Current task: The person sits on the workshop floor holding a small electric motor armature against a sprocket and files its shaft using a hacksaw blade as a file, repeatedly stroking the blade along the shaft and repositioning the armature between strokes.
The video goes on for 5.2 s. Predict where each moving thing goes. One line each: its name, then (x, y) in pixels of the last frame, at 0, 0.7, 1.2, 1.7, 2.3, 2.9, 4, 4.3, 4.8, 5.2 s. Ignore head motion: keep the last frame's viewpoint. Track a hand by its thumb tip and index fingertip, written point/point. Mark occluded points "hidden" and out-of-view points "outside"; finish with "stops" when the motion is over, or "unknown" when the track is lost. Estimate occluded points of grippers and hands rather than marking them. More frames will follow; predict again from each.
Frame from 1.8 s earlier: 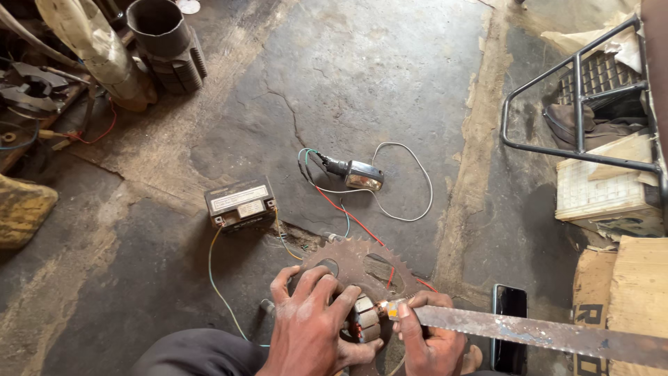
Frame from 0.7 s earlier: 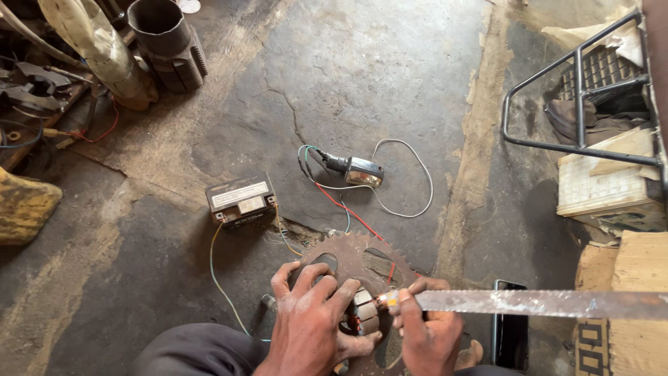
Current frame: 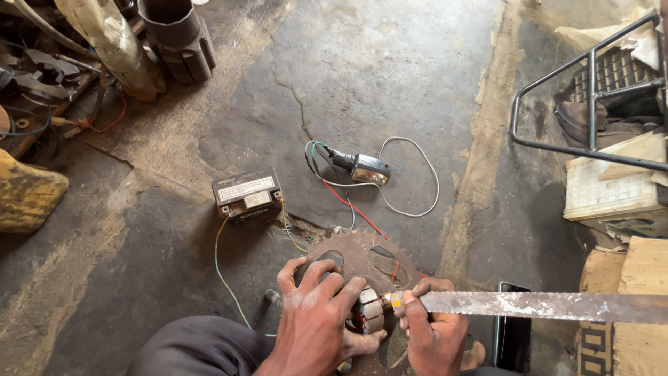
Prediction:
rusty hacksaw blade: (529, 305) (524, 299) (522, 275) (525, 254) (525, 256) (522, 252) (520, 251) (524, 247) (524, 249) (528, 262)
right hand: (410, 295)/(416, 291) (414, 301)/(414, 294) (419, 294)/(417, 294) (413, 293)/(411, 291) (412, 290)/(408, 298) (410, 288)/(406, 302) (408, 289)/(404, 294) (408, 292)/(404, 300) (410, 292)/(408, 296) (412, 291)/(409, 295)

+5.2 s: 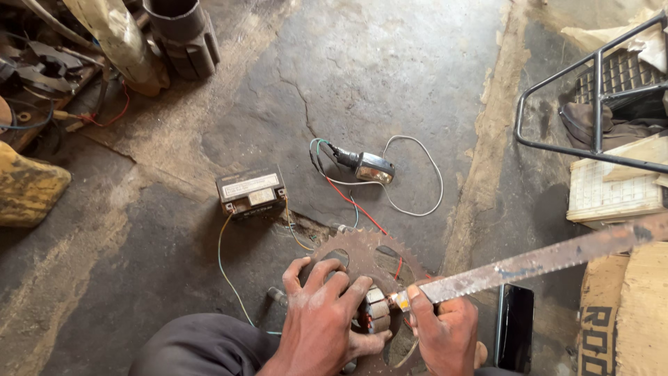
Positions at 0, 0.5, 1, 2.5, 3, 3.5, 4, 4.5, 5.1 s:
rusty hacksaw blade: (532, 263) (535, 288) (534, 296) (538, 323) (538, 309) (540, 312) (540, 312) (536, 286) (536, 315)

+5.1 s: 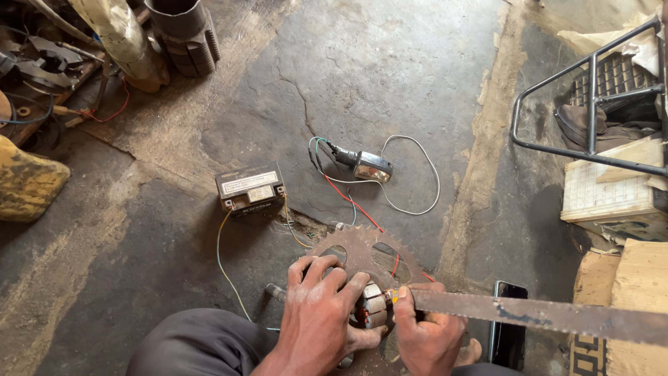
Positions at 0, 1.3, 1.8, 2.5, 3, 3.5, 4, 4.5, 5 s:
rusty hacksaw blade: (529, 312) (537, 306) (532, 290) (537, 325) (535, 322) (534, 330) (538, 334) (536, 334) (534, 340)
right hand: (404, 292)/(407, 294) (414, 284)/(414, 289) (410, 282)/(404, 290) (425, 293)/(421, 294) (419, 290)/(408, 299) stops

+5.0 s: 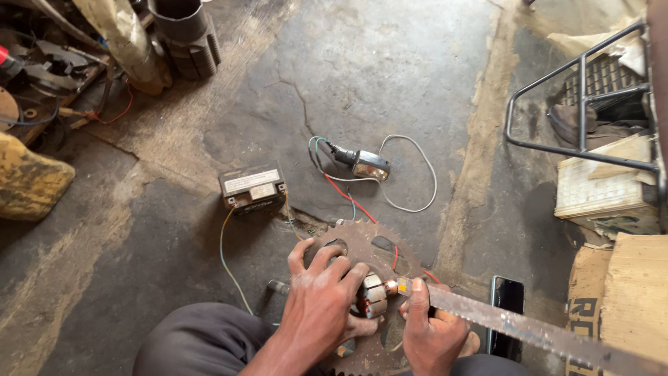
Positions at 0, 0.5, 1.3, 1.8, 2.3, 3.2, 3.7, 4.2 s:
rusty hacksaw blade: (529, 330) (491, 336) (528, 330) (536, 330) (538, 297) (533, 306) (533, 295) (532, 285)
right hand: (417, 283)/(413, 292) (409, 293)/(412, 286) (421, 288)/(416, 293) (409, 288)/(409, 292) (415, 282)/(407, 293) (412, 285)/(407, 293) (416, 283)/(405, 292) (412, 280)/(404, 304)

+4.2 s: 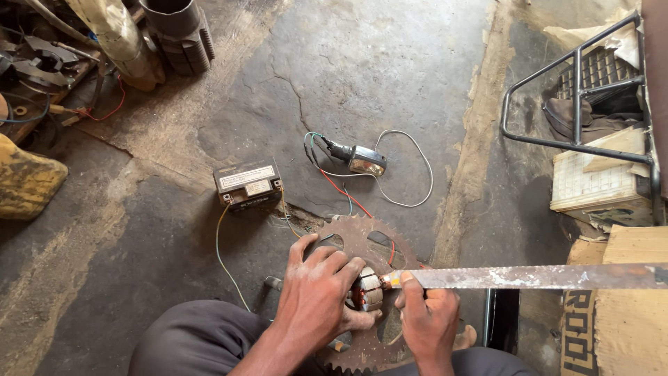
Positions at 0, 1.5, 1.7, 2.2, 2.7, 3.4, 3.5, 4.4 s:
rusty hacksaw blade: (527, 278) (524, 288) (526, 299) (527, 313) (526, 308) (527, 307) (526, 318) (529, 291)
right hand: (409, 274)/(401, 298) (406, 279)/(399, 289) (404, 277)/(402, 290) (405, 279)/(406, 285) (409, 279)/(404, 287) (409, 279)/(402, 287) (406, 282)/(399, 290) (421, 278)/(413, 284)

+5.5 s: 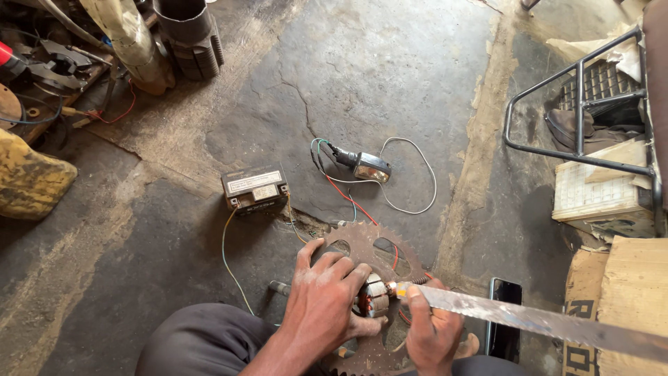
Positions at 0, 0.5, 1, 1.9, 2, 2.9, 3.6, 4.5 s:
rusty hacksaw blade: (532, 319) (534, 314) (536, 303) (507, 349) (488, 355) (494, 337) (483, 342) (484, 347)
small motor armature: (376, 295) (376, 294) (374, 294) (358, 305) (358, 307) (373, 296) stops
left hand: (377, 330)/(365, 270) (377, 327)/(365, 271) (377, 329)/(365, 269) (365, 337)/(350, 277) (366, 340)/(348, 278) (382, 328)/(363, 272) stops
right hand: (416, 288)/(410, 297) (415, 290)/(413, 296) (415, 283)/(414, 285) (417, 313)/(415, 309) (412, 315)/(414, 313) (409, 295)/(415, 283) (405, 290)/(412, 280) (405, 296)/(402, 295)

